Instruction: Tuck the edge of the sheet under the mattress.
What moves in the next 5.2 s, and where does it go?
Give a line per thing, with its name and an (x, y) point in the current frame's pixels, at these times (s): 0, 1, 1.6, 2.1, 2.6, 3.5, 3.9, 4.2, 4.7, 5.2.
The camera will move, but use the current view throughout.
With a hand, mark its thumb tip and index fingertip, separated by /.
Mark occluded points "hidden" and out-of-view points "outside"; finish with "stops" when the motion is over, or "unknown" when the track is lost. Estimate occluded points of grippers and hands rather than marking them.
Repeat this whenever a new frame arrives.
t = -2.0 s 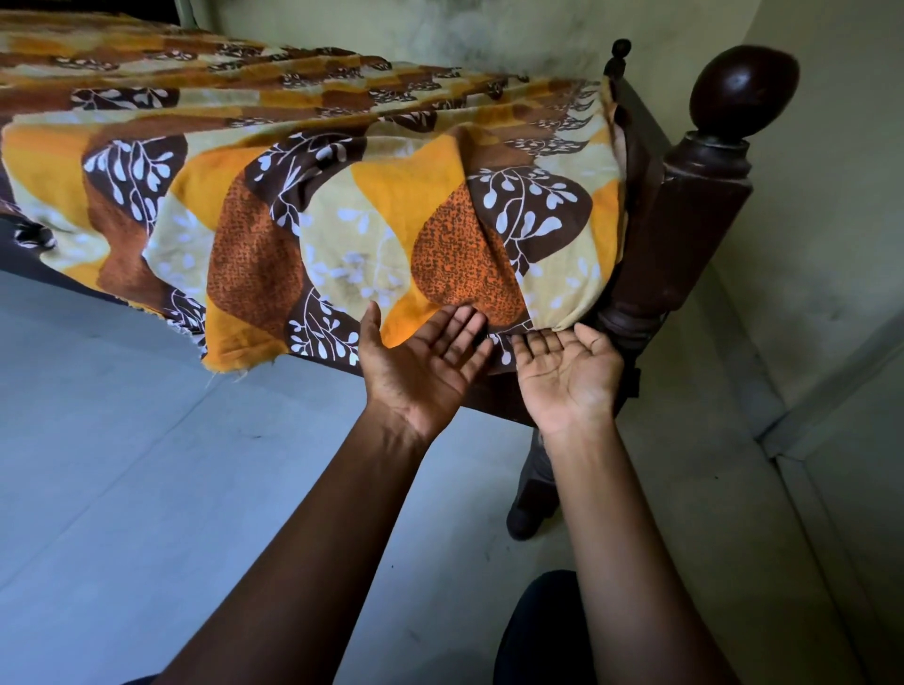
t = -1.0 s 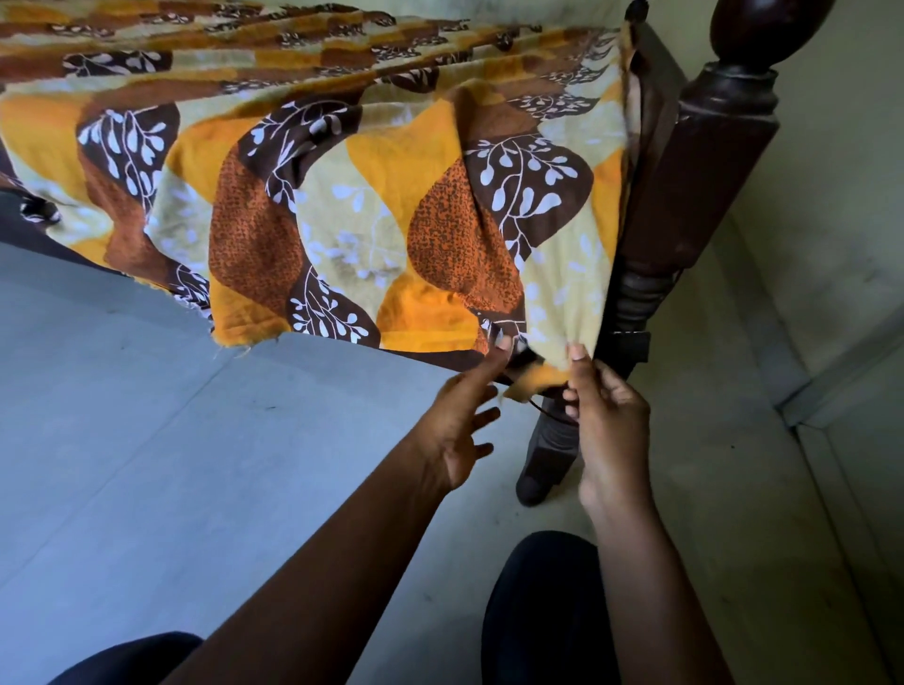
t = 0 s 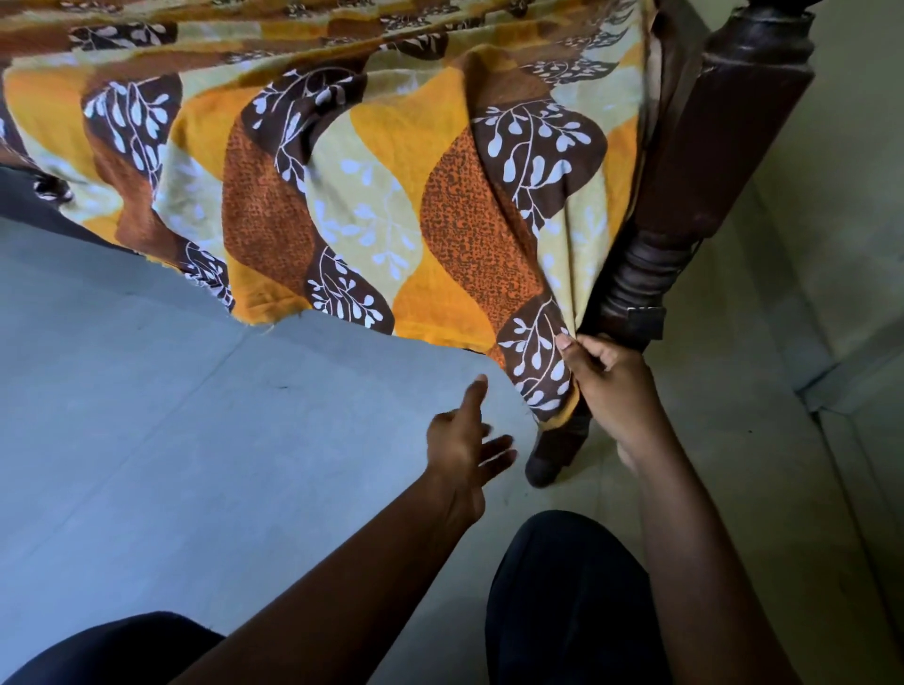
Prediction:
orange and brown patterned bedsheet: (346, 155) (348, 148) (354, 120) (348, 118) (345, 134) (342, 108) (333, 108) (327, 121) (350, 134) (334, 110)
left hand: (492, 373)/(498, 410) (467, 281)/(475, 311) (388, 237)/(491, 248) (410, 234)/(490, 254) (412, 244)/(483, 268) (396, 239)/(487, 251) (369, 293)/(379, 306) (364, 272)/(377, 286) (331, 278)/(352, 286) (280, 190)/(387, 241)
right hand: (560, 339)/(549, 335) (563, 300)/(568, 318) (576, 292)/(572, 293) (611, 258)/(572, 244) (576, 339)/(578, 338) (598, 277)/(576, 247) (459, 333)/(459, 311) (388, 281)/(384, 281) (409, 309)/(408, 320) (461, 307)/(463, 292)

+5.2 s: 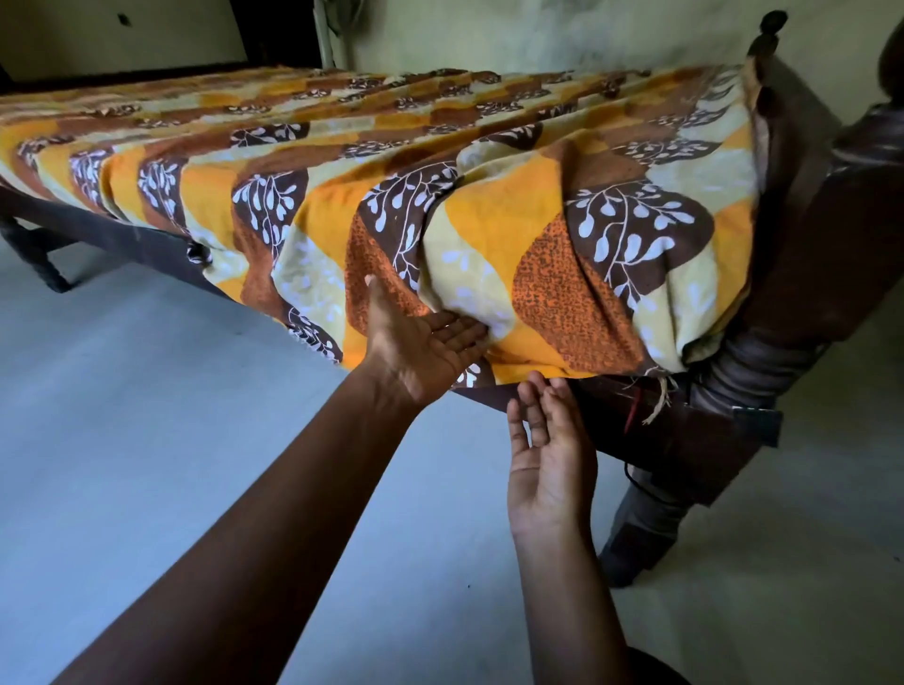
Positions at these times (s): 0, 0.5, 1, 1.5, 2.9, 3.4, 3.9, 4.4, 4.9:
orange and brown patterned bedsheet: (431, 198) (432, 186) (430, 197) (412, 180) (405, 160) (392, 163) (362, 161) (358, 170) (354, 173)
left hand: (376, 268)/(468, 313) (386, 301)/(475, 298) (337, 345)/(341, 353) (373, 330)/(366, 357) (295, 259)/(388, 264) (243, 294)/(262, 286) (226, 254)/(275, 268) (303, 302)/(303, 318) (244, 252)/(318, 267)
right hand: (539, 387)/(542, 371) (564, 316)/(548, 290) (430, 377)/(433, 358) (371, 328)/(383, 325) (452, 280)/(444, 260) (359, 331)/(361, 318) (319, 290)/(316, 293) (307, 303)/(313, 308) (340, 312)/(334, 327)

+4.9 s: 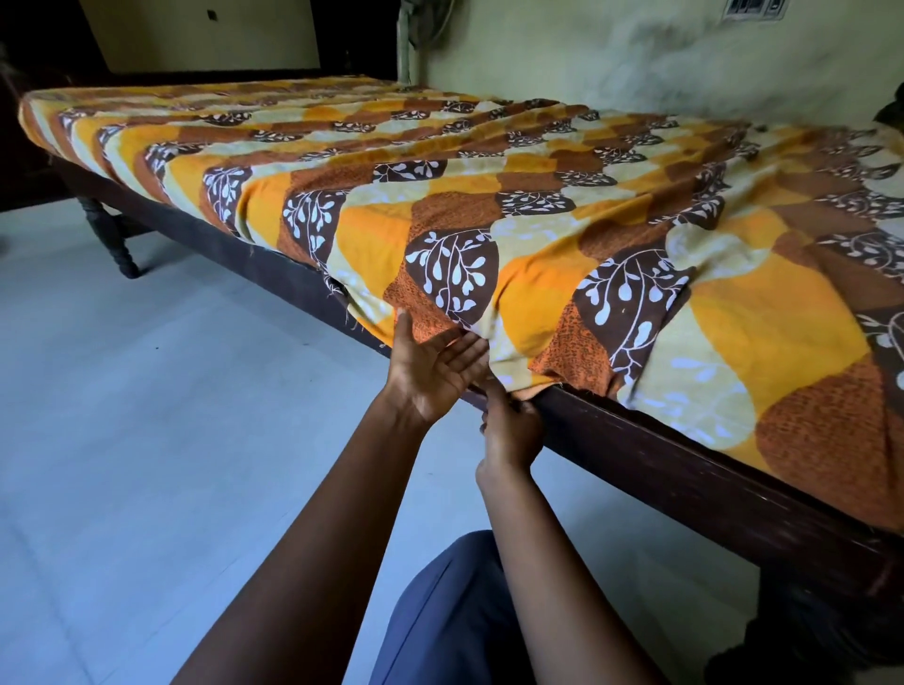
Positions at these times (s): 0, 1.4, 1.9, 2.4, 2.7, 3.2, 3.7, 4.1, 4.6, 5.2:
orange and brown patterned bedsheet: (537, 240) (538, 225) (529, 232) (535, 234) (535, 236) (537, 233) (539, 231) (514, 198) stops
left hand: (407, 308)/(471, 327) (335, 282)/(409, 290) (322, 309)/(375, 306) (314, 282)/(390, 265) (309, 290)/(354, 292) (301, 275)/(368, 270) (382, 308)/(471, 299) (434, 288)/(446, 267) (609, 294)/(600, 270) (601, 300)/(591, 269)
right hand: (489, 378)/(482, 394) (490, 324)/(470, 310) (489, 335)/(471, 316) (466, 331)/(452, 309) (466, 325)/(449, 307) (479, 322)/(457, 307) (519, 359)/(505, 335) (515, 333)/(498, 322) (618, 353)/(635, 302) (616, 369)/(630, 290)

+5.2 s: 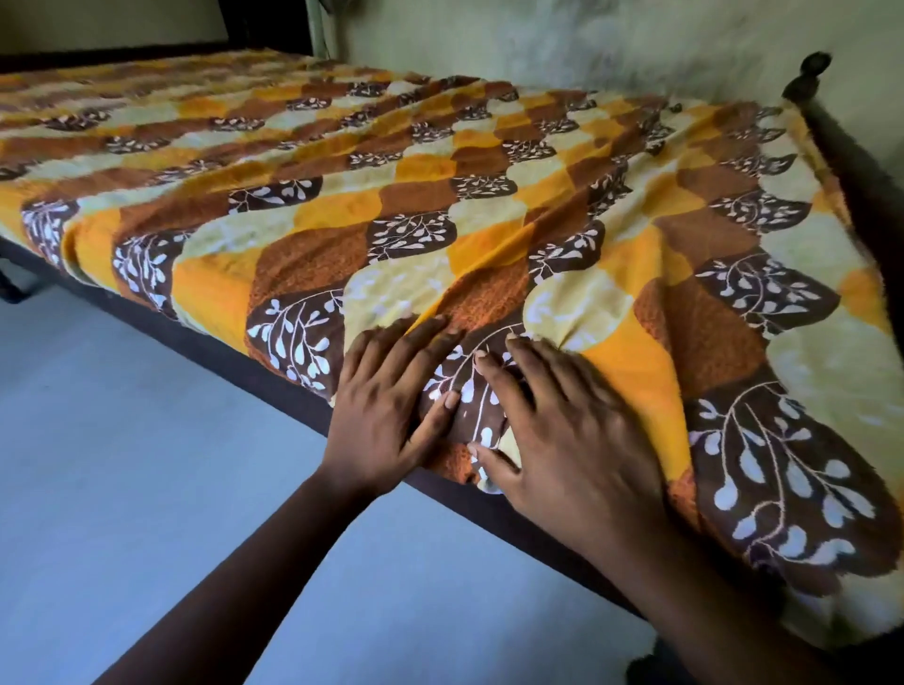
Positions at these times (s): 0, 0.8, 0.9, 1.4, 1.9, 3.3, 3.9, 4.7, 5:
orange and brown patterned bedsheet: (494, 247) (494, 247) (494, 247) (494, 247) (494, 247) (592, 174) (646, 94) (619, 131) (620, 136)
left hand: (452, 382)/(453, 332) (481, 350)/(467, 326) (536, 320)/(516, 308) outside outside/(880, 269) (885, 395)/(780, 346) outside/(898, 239) (817, 183)/(823, 190) (808, 183)/(809, 208)
right hand: (480, 450)/(493, 357) (635, 412)/(576, 336) (736, 370)/(644, 323) outside outside (863, 301)/(830, 335) (899, 167)/(889, 183) (802, 168)/(797, 165) (809, 159)/(808, 171)

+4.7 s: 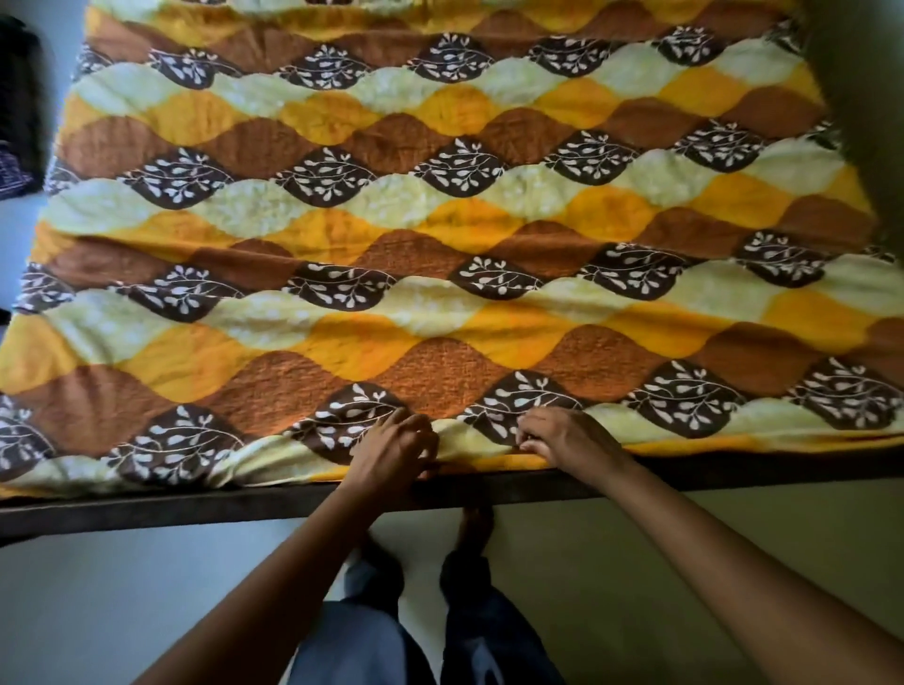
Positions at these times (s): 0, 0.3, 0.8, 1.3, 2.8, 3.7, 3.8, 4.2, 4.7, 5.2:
orange and brown patterned bedsheet: (452, 240) (455, 245) (454, 254) (444, 260) (530, 245) (544, 248) (553, 255) (563, 251) (582, 249) (608, 207)
left hand: (432, 461)/(425, 468) (439, 454)/(427, 466) (459, 429)/(436, 457) (386, 480)/(389, 450) (720, 442)/(718, 439) (744, 446)/(711, 455) (772, 446)/(739, 450) (861, 421)/(844, 402) (838, 424)/(822, 433) outside/(887, 438)
right hand: (526, 455)/(522, 448) (520, 456)/(524, 463) (511, 457)/(515, 456) (432, 468)/(430, 461) (779, 448)/(768, 436) (804, 443)/(772, 437) (844, 438)/(816, 425) (887, 414)/(853, 404) (885, 423)/(875, 433) outside/(880, 435)

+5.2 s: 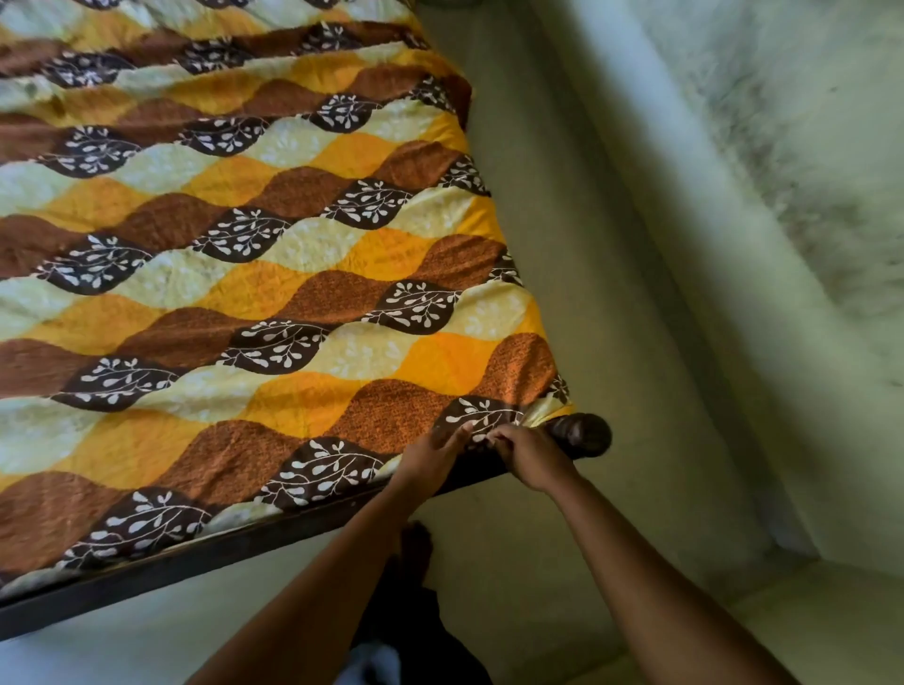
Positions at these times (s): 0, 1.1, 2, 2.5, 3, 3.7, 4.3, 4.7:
orange and brown patterned bedsheet: (247, 268) (342, 201) (342, 201) (342, 201) (350, 273) (359, 278) (374, 270) (376, 272)
left hand: (471, 423)/(474, 444) (683, 372)/(655, 362) (678, 406)/(645, 409) (611, 415)/(588, 432) (572, 416)/(548, 435) (560, 426)/(551, 422) (562, 412)/(555, 433) (566, 406)/(572, 437)
right hand: (491, 437)/(486, 439) (780, 382)/(754, 378) (664, 326)/(640, 329) (595, 380)/(590, 396) (570, 416)/(557, 419) (579, 417)/(567, 433) (594, 424)/(589, 438) (548, 364)/(528, 362)

